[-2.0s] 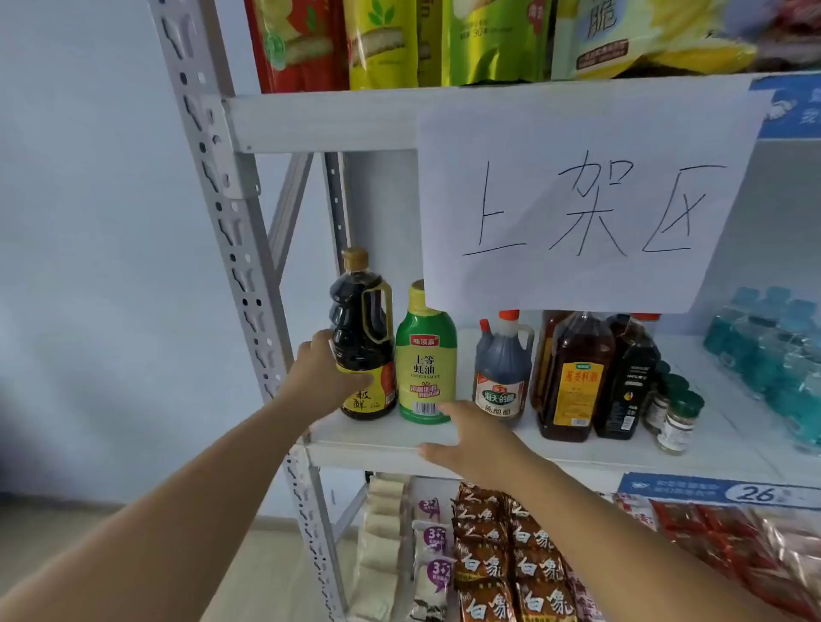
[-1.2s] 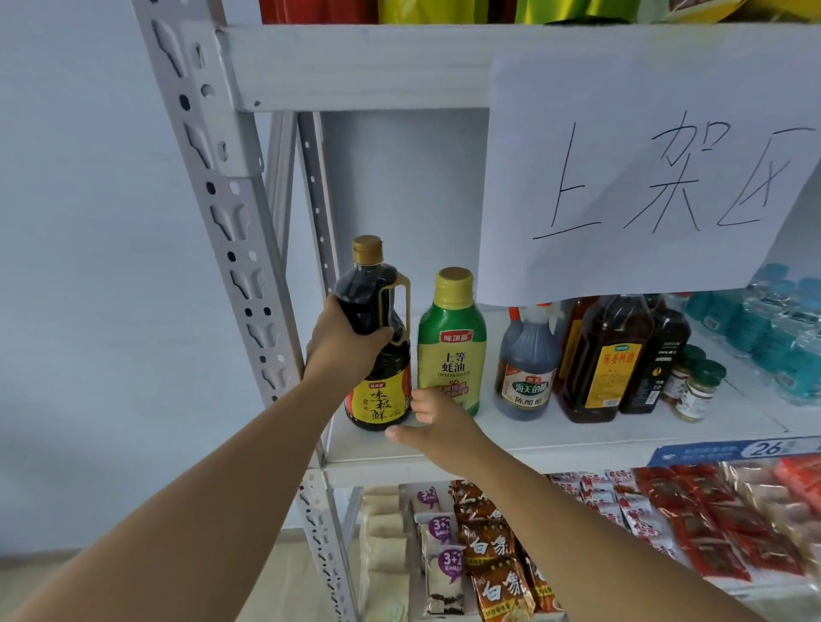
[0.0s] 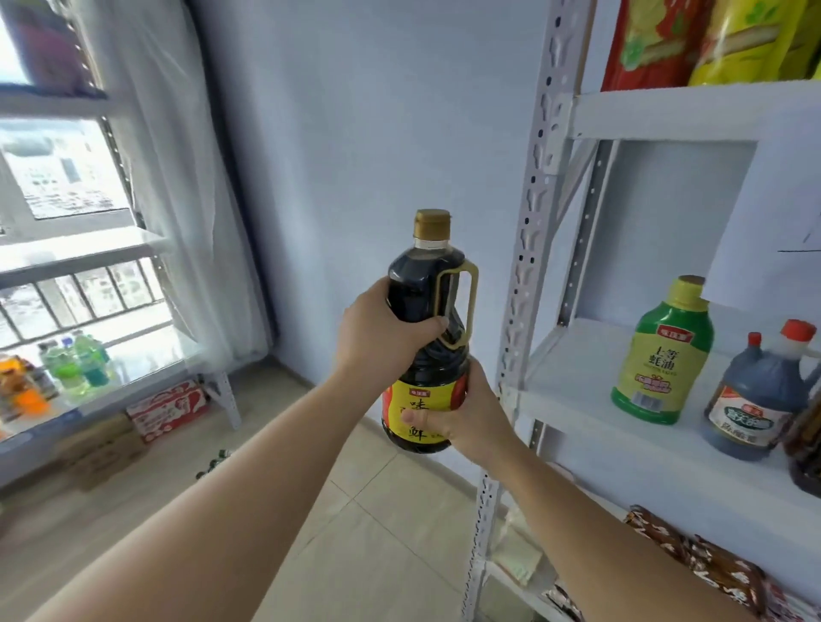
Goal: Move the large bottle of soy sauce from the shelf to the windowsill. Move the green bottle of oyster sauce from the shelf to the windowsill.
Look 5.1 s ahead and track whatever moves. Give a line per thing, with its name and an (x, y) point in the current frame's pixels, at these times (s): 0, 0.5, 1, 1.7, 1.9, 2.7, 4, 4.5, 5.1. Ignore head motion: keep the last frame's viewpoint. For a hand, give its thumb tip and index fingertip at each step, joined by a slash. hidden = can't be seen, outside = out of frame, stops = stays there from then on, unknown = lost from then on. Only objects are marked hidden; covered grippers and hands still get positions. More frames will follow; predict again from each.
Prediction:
large soy sauce bottle with gold cap: (427, 336) (202, 300) (116, 283) outside outside outside outside outside outside
left hand: (445, 315)/(417, 291) (196, 272)/(171, 255) (106, 258)/(86, 244) outside outside outside outside outside (67, 281)/(72, 276)
right hand: (402, 418)/(440, 356) (179, 373)/(228, 318) (106, 337)/(138, 299) outside/(4, 270) outside outside outside outside/(9, 258) (82, 277)/(106, 268)

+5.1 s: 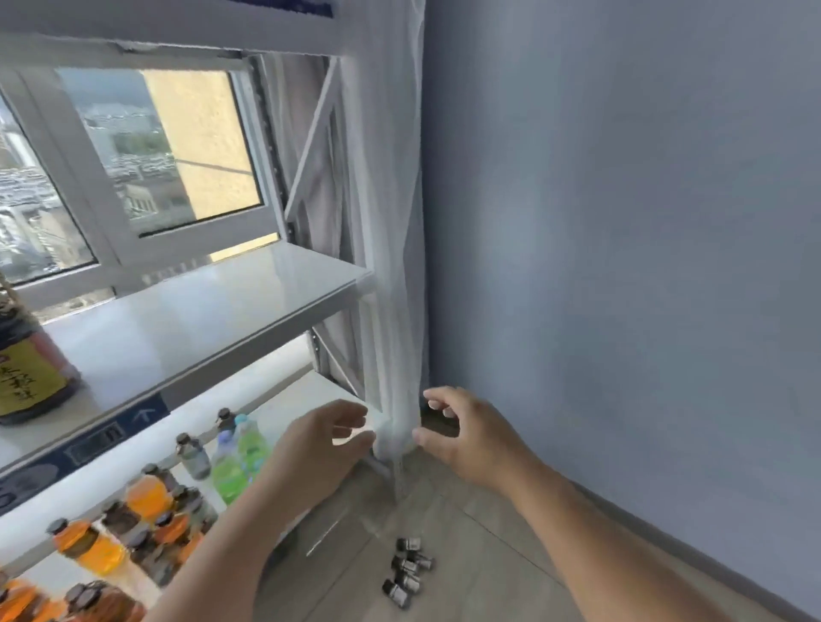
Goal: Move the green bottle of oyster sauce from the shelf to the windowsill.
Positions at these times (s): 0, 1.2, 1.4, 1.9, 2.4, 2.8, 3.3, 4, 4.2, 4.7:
left hand: (370, 433)/(367, 416) outside outside unknown
right hand: (413, 429)/(423, 389) outside unknown

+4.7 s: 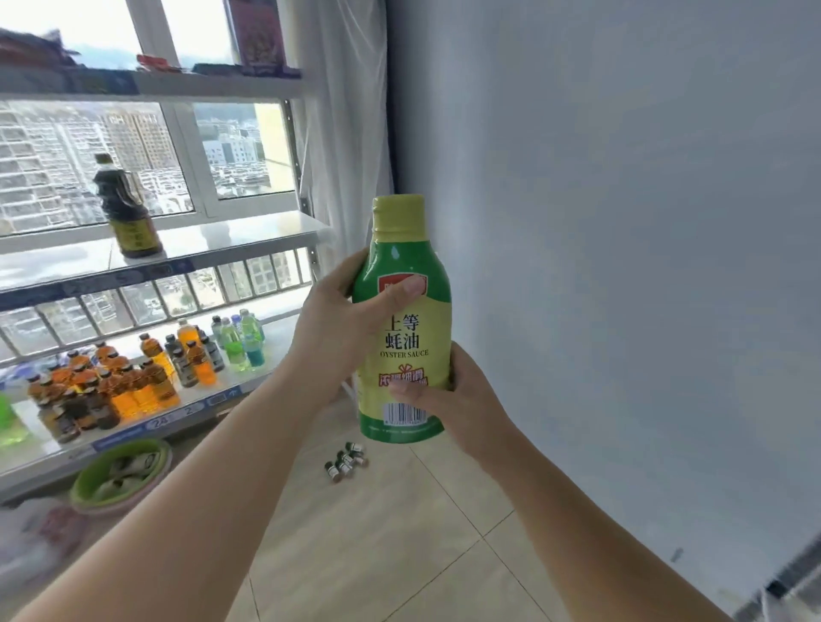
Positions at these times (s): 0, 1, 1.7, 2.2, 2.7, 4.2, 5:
green oyster sauce bottle: (402, 324) (235, 245) (187, 205) (185, 201) (176, 208) (170, 210) (170, 210)
left hand: (424, 280)/(411, 260) (234, 215)/(228, 205) (185, 186)/(181, 177) (184, 184)/(178, 178) (178, 191)/(171, 188) (187, 236)/(182, 231) (258, 268)/(263, 264)
right hand: (392, 390)/(407, 353) (234, 279)/(244, 264) (186, 231)/(197, 224) (188, 224)/(196, 215) (179, 231)/(186, 222) (205, 239)/(215, 232) (272, 269)/(288, 263)

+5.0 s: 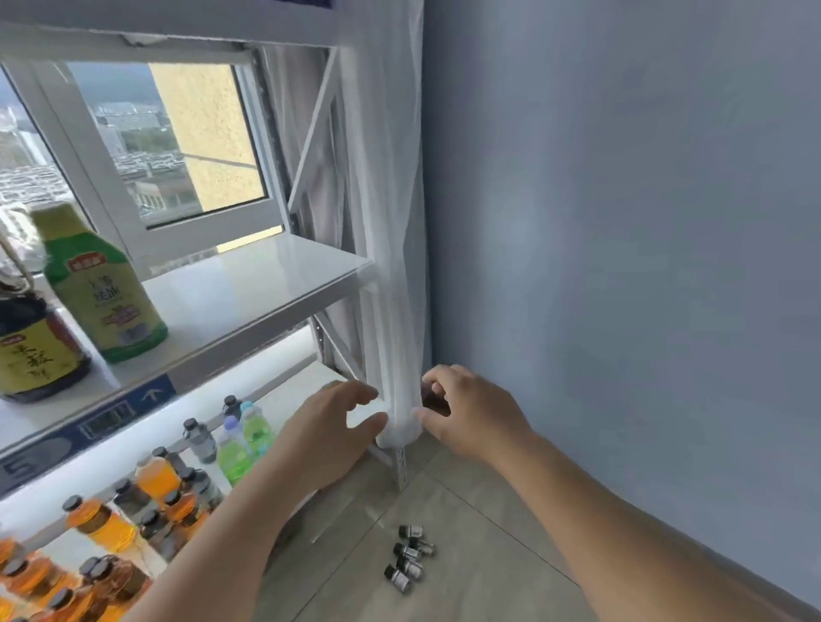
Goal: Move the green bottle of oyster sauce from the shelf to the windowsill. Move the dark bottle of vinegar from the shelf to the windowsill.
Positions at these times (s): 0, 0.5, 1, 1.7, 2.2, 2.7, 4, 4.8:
left hand: (383, 408)/(378, 389) outside outside unknown
right hand: (414, 404)/(424, 376) outside outside unknown

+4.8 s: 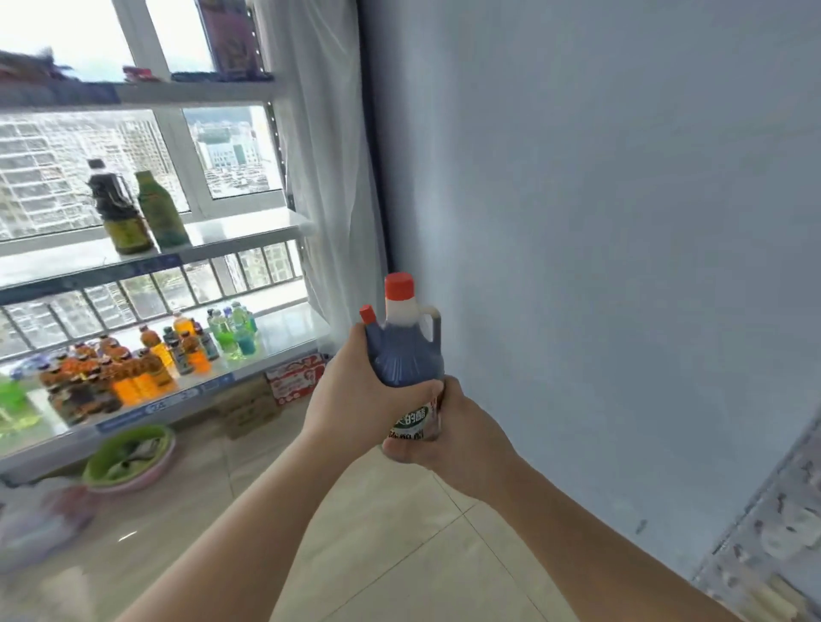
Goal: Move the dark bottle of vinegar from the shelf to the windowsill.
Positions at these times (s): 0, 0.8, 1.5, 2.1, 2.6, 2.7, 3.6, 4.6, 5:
dark vinegar bottle with red cap: (407, 365) (287, 269) (219, 225) (210, 210) (208, 205) (206, 206) (195, 209) stops
left hand: (441, 384)/(390, 347) (310, 269)/(273, 249) (234, 223)/(206, 211) (224, 208)/(200, 200) (222, 202)/(198, 195) (219, 203)/(196, 195) (204, 207)/(183, 198) (212, 233)/(208, 234) (234, 240)/(231, 239)
right hand: (391, 446)/(418, 406) (286, 312)/(304, 289) (214, 255)/(232, 241) (211, 234)/(221, 222) (209, 227)/(219, 217) (206, 226)/(217, 218) (194, 229)/(204, 220) (222, 238)/(226, 235) (242, 235)/(249, 235)

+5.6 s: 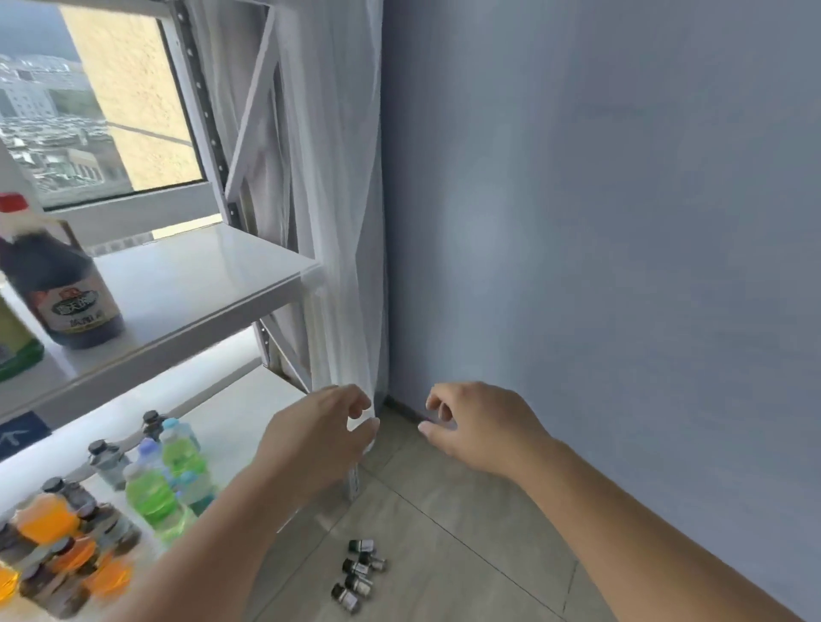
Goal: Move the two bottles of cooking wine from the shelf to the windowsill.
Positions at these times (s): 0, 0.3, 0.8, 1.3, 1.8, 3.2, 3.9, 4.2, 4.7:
left hand: (376, 411)/(368, 402) (558, 460)/(543, 441) outside outside unknown
right hand: (420, 421)/(431, 408) (601, 483)/(607, 463) outside outside outside unknown

